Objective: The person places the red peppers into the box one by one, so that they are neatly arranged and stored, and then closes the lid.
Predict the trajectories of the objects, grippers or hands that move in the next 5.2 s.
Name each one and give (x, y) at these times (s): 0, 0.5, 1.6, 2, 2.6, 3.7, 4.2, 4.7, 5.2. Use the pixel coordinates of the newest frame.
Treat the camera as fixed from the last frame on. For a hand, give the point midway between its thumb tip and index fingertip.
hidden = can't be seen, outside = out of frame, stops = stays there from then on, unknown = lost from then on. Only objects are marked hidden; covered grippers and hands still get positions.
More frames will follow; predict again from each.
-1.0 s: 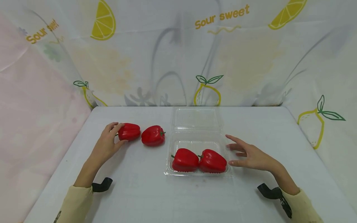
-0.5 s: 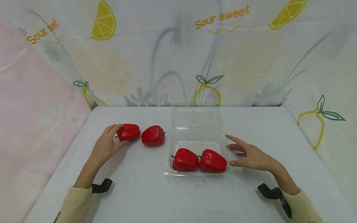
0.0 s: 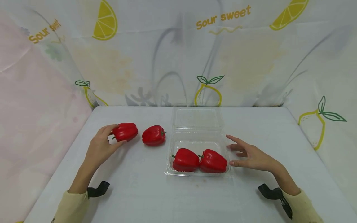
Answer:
red bell pepper: (126, 132) (132, 129) (171, 131) (186, 131) (200, 135) (211, 137) (212, 140) stops
left hand: (118, 134) (123, 133) (163, 134) (178, 134) (193, 136) (205, 139) (207, 141) stops

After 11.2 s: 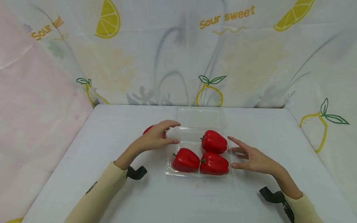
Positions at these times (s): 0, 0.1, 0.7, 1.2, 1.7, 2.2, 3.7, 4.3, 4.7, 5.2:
left hand: (176, 134) (173, 134) (160, 133) (158, 135) (154, 133) (152, 132) (146, 136) stops

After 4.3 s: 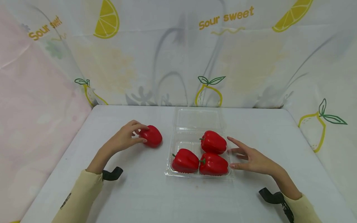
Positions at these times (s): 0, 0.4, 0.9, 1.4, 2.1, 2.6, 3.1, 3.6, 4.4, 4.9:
red bell pepper: (151, 136) (151, 136) (151, 136) (150, 137) (156, 133) (166, 133) (176, 134) (183, 136) (187, 137) (187, 138)
left hand: (143, 136) (144, 134) (144, 135) (144, 136) (150, 131) (160, 131) (170, 132) (178, 135) (182, 137) (182, 138)

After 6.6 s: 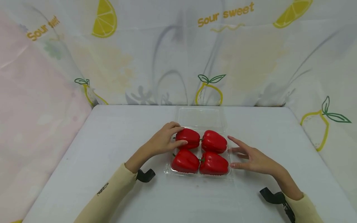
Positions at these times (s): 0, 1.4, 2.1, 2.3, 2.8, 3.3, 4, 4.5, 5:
clear plastic clamshell box: (199, 143) (199, 143) (199, 143) (199, 142) (199, 139) (199, 136) (199, 148) (200, 151) (199, 153)
left hand: (182, 137) (169, 123) (169, 119) (169, 119) (169, 117) (166, 118) (164, 133) (165, 143) (165, 151)
right hand: (227, 152) (229, 130) (226, 118) (224, 118) (224, 115) (226, 118) (229, 136) (230, 147) (228, 157)

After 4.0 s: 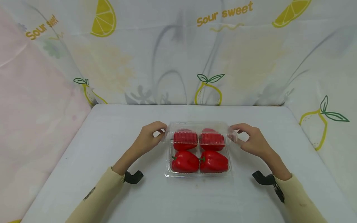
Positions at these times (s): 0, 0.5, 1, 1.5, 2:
left hand: (164, 133) (164, 142) (164, 150) (166, 160) (167, 162)
right hand: (228, 135) (229, 147) (227, 156) (228, 158) (228, 159)

